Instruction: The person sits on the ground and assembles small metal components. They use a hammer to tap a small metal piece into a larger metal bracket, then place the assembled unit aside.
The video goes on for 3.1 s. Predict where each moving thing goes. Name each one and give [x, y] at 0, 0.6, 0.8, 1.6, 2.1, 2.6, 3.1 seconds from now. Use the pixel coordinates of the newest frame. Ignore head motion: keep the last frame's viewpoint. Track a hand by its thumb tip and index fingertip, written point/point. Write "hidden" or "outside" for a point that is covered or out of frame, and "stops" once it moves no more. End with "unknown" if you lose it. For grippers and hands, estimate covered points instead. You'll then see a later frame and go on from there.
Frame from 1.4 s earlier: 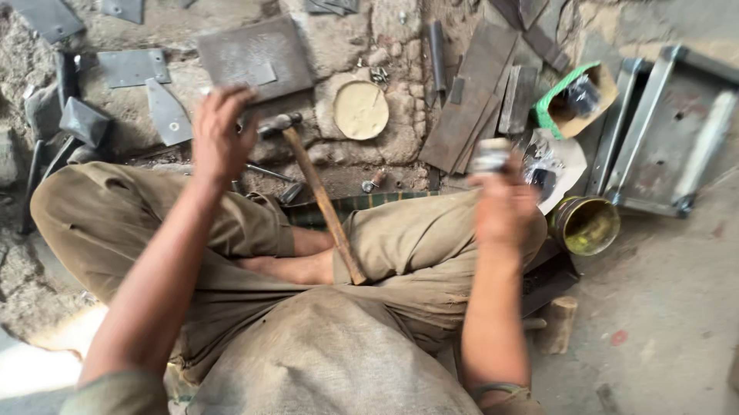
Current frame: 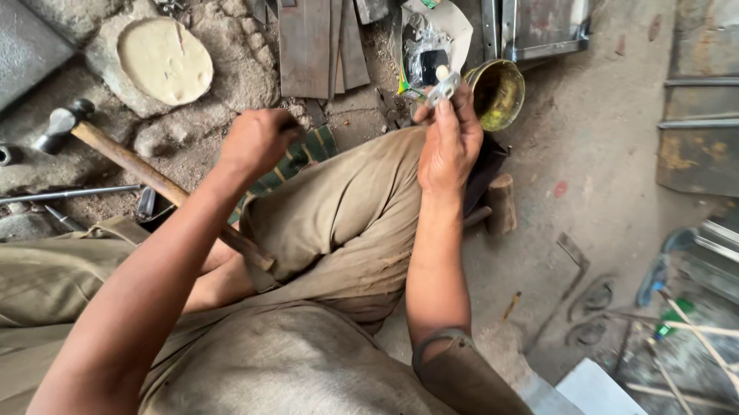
small shiny metal latch bracket: [443, 88] [432, 95] [428, 96] [420, 88] [419, 82] [353, 82] [173, 176]
stack of long rusty metal plates: [307, 44] [307, 44] [322, 39] [310, 1] outside stops
small dark square metal piece: hidden hidden hidden [283, 77] [172, 68] outside [6, 64]
left hand: [298, 130]/[294, 125] [287, 51]/[252, 37] [297, 44]/[258, 31] outside [288, 73]/[277, 68] [15, 49]/outside [168, 204]/[163, 162]
right hand: [448, 105]/[450, 82] [433, 109]/[438, 82] [430, 111]/[431, 86] [423, 105]/[421, 79] [421, 98]/[419, 74] [358, 98]/[351, 82] [200, 180]/[187, 180]

